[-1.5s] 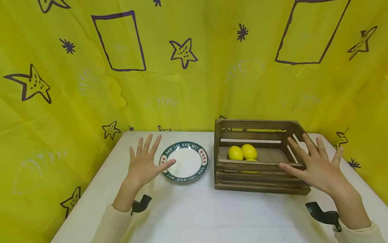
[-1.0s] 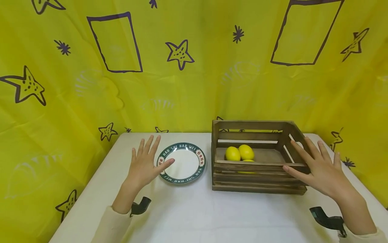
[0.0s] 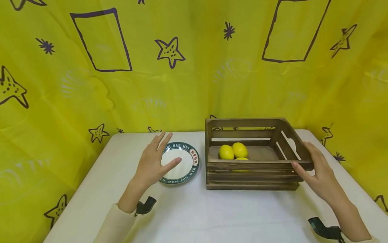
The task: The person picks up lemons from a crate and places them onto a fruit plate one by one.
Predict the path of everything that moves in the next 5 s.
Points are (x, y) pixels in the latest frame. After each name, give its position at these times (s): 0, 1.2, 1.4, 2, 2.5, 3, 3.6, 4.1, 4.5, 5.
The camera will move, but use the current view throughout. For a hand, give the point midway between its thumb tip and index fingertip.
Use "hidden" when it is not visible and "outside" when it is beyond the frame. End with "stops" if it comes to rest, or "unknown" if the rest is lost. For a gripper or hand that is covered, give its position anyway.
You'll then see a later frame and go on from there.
left hand: (178, 147) (208, 141) (215, 141) (228, 143) (234, 144) (235, 145) (238, 148) (238, 152) (232, 156) (230, 158)
right hand: (303, 152) (307, 160) stops

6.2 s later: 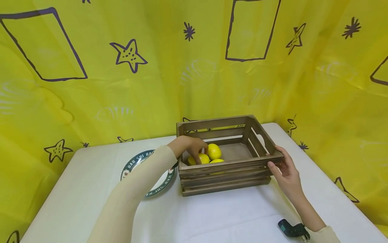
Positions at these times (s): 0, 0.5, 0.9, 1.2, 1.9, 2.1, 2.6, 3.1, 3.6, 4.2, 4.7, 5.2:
yellow lemon: (200, 159) (204, 156) (207, 150) (209, 148) (210, 141) (210, 142) (208, 140) (204, 142) (193, 145) (176, 152) (164, 158) (161, 165)
left hand: (206, 160) (210, 156) (212, 152) (214, 149) (218, 143) (219, 143) (217, 140) (212, 143) (203, 145) (184, 150) (169, 156) (167, 163)

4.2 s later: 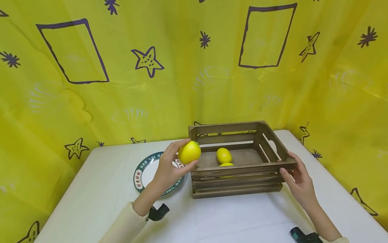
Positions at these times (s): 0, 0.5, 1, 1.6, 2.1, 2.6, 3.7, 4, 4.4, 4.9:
yellow lemon: (190, 153) (178, 159) (174, 166) (170, 172) (170, 176) (171, 174) stops
left hand: (196, 152) (182, 158) (179, 165) (176, 171) (177, 174) (176, 173) (174, 169) (174, 166) (175, 163) (185, 153)

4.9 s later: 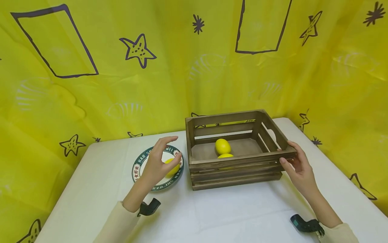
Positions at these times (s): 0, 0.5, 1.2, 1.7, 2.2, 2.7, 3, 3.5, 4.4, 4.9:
left hand: (182, 146) (195, 141) (215, 150) (220, 148) (224, 149) (229, 139) (232, 137) (239, 130) (243, 125) (237, 136)

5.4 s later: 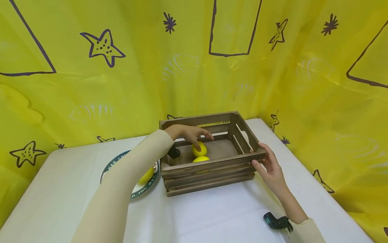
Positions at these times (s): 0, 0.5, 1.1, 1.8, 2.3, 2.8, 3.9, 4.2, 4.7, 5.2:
yellow lemon: (199, 150) (199, 150) (195, 150) (192, 149) (194, 146) (200, 142) (208, 129) (209, 125) (207, 122) (206, 120)
left hand: (209, 145) (204, 152) (204, 151) (201, 152) (204, 148) (209, 143) (216, 129) (218, 126) (215, 122) (214, 120)

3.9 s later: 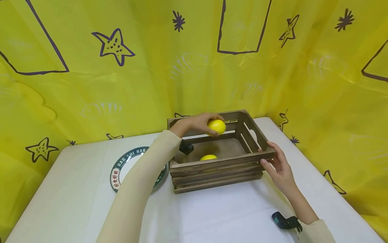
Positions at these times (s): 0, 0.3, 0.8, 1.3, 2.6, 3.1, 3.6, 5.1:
yellow lemon: (216, 127) (217, 123) (215, 120) (214, 118) (194, 121) (183, 132) (170, 143) (145, 173)
left hand: (224, 128) (226, 124) (223, 120) (222, 118) (204, 122) (193, 133) (178, 144) (152, 174)

